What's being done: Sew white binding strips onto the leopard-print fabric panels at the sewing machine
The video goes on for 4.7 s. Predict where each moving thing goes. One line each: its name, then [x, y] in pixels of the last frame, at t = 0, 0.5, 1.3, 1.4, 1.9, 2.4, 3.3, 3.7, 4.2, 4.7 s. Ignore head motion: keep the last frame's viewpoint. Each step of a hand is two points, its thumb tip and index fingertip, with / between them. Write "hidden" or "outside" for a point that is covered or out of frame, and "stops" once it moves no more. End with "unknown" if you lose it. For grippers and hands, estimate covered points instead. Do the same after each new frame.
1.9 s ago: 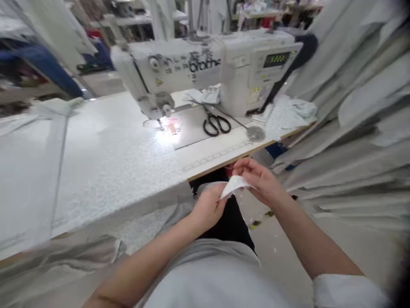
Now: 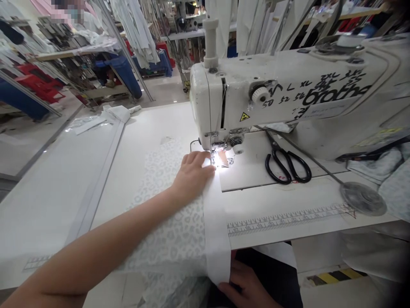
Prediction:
white binding strip: [217, 222] [217, 219] [218, 218] [218, 216] [219, 215] [219, 213] [217, 227] [214, 217] [212, 198] [212, 197]
leopard-print fabric panel: [170, 224] [170, 226] [169, 202] [167, 200] [168, 202] [171, 200] [160, 212] [158, 201] [159, 198] [163, 189]
left hand: [210, 170]/[213, 171] [214, 184]/[218, 172] [213, 194]/[216, 183] [212, 190]/[215, 179] [213, 197]/[215, 184] [210, 200]/[212, 183] [216, 226]/[218, 201] [214, 210]/[216, 185] [207, 165]/[207, 153] [158, 194]/[156, 170]
right hand: [221, 284]/[220, 292] [220, 274]/[215, 279] [224, 274]/[213, 269] [224, 274]/[214, 270] [232, 284]/[225, 288] [234, 286]/[231, 295] [242, 307]/[225, 301] [232, 256]/[223, 269] [221, 191]/[217, 200] [249, 295]/[227, 299]

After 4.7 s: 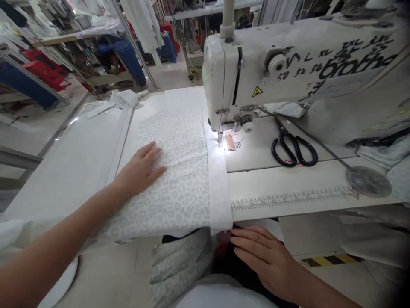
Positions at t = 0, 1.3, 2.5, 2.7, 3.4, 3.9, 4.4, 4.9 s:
white binding strip: [218, 175] [223, 194] [219, 168] [217, 154] [206, 120] [205, 116] stops
leopard-print fabric panel: [173, 167] [172, 180] [166, 158] [164, 151] [167, 126] [166, 121] stops
left hand: [168, 173]/[165, 151] [222, 274]/[235, 274] [211, 193]/[216, 171] [213, 190]/[224, 178] [213, 168]/[220, 156] [212, 160]/[219, 148] stops
right hand: [250, 256]/[231, 258] [239, 280]/[242, 289] [238, 223]/[230, 228] [232, 203]/[226, 207] [228, 157]/[222, 161] [226, 155]/[220, 150] stops

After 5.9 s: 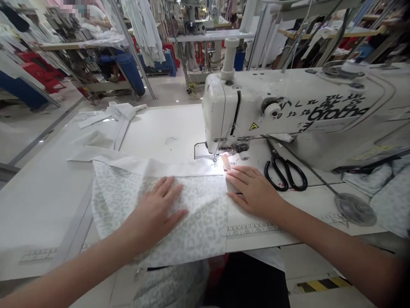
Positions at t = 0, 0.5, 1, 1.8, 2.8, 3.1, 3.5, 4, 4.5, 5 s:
white binding strip: [154, 167] [151, 166] [151, 160] [148, 159] [135, 260] [142, 246] [140, 238] [141, 237] [143, 237] [146, 233]
leopard-print fabric panel: [167, 214] [166, 214] [167, 209] [170, 207] [96, 282] [105, 272] [105, 274] [105, 271] [105, 270] [110, 266]
black scissors: [281, 168] [281, 168] [281, 168] [283, 168] outside outside outside outside stops
left hand: [186, 209]/[183, 186] [213, 195]/[217, 176] [212, 182]/[216, 166] [207, 151]/[206, 146] [221, 303]/[224, 295] outside [217, 280]/[211, 279] [214, 272]/[209, 271] [217, 274]/[213, 275] [220, 280]/[215, 279]
right hand: [228, 193]/[224, 178] [226, 192]/[218, 178] [227, 183]/[222, 170] [286, 180]/[294, 175] outside outside outside outside outside outside

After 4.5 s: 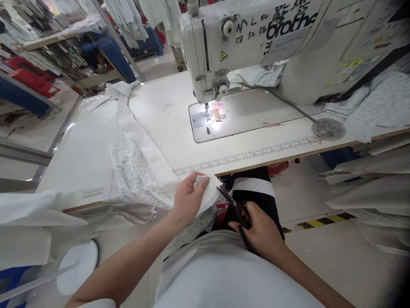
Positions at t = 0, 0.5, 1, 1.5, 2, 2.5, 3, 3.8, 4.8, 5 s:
white binding strip: [154, 157] [156, 156] [159, 156] [142, 144] [141, 141] [148, 152] [142, 155] [153, 178] hidden hidden
leopard-print fabric panel: [135, 173] [136, 172] [139, 173] [140, 166] [138, 167] [138, 174] [142, 179] [157, 196] [206, 234] [206, 234]
black scissors: [237, 210] [237, 211] [236, 209] [259, 134] [274, 108] stops
leopard-print fabric panel: [192, 231] [192, 231] [192, 231] [192, 231] [192, 231] [192, 231] [192, 231] [192, 231] [191, 222] [154, 210]
left hand: [210, 178]/[209, 183] [213, 181]/[211, 186] [219, 187]/[216, 193] [205, 141]/[204, 133] [195, 146]/[201, 142] [219, 172]/[215, 169] [205, 182]/[205, 176] [199, 232]/[189, 224] [157, 233]/[149, 237] [95, 177]/[104, 177]
right hand: [232, 221]/[245, 219] [232, 219]/[244, 217] [230, 218]/[244, 224] [261, 143]/[270, 135] [220, 187]/[204, 176] [218, 165]/[222, 171] [211, 199]/[211, 203] [245, 204]/[241, 203] [209, 214]/[219, 214] [205, 224]/[219, 218]

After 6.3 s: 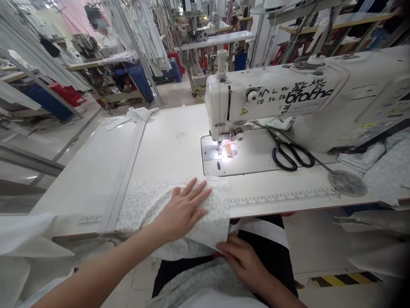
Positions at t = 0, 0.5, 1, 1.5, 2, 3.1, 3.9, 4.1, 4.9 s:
leopard-print fabric panel: [179, 218] [187, 194] [177, 204] [177, 204] [177, 204] [186, 185] [181, 192] [181, 190] [180, 183]
white binding strip: [261, 228] [253, 224] [252, 265] [227, 208] [225, 195] [222, 198] [222, 191] [221, 190] [219, 187]
left hand: [206, 208]/[212, 188] [211, 171]/[213, 157] [238, 236]/[280, 267] [234, 200]/[241, 196] [219, 158]/[217, 161] [217, 158]/[217, 161] [222, 167]/[225, 157] [221, 165]/[224, 156] [215, 152]/[213, 146]
right hand: [224, 250]/[213, 246] [264, 227]/[261, 214] [261, 269]/[264, 270] [237, 250]/[232, 241] [229, 236]/[225, 238] [227, 241]/[224, 251] [225, 231]/[226, 242] [225, 229]/[225, 239] [228, 234]/[222, 236]

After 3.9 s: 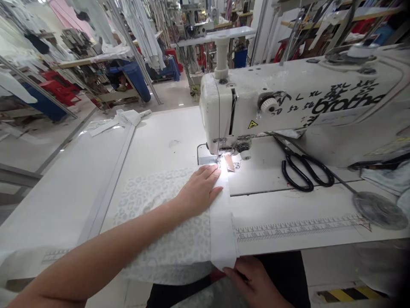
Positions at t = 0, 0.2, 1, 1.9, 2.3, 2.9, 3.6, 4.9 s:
leopard-print fabric panel: [170, 227] [169, 224] [167, 216] [178, 219] [172, 225] [162, 209] [164, 194] [169, 207]
white binding strip: [222, 218] [221, 216] [219, 214] [224, 224] [223, 227] [218, 220] [216, 203] [223, 223]
left hand: [222, 187]/[226, 174] [221, 184]/[225, 172] [214, 167]/[211, 158] [182, 184]/[179, 166] [191, 190]/[190, 175] [216, 211]/[217, 187] [208, 155]/[208, 143] outside/[238, 307]
right hand: [226, 267]/[227, 281] [226, 266]/[225, 277] [229, 275]/[223, 278] [239, 294]/outside [243, 306]/[227, 300] [240, 263]/[228, 271] [226, 183]/[219, 189] [239, 306]/outside

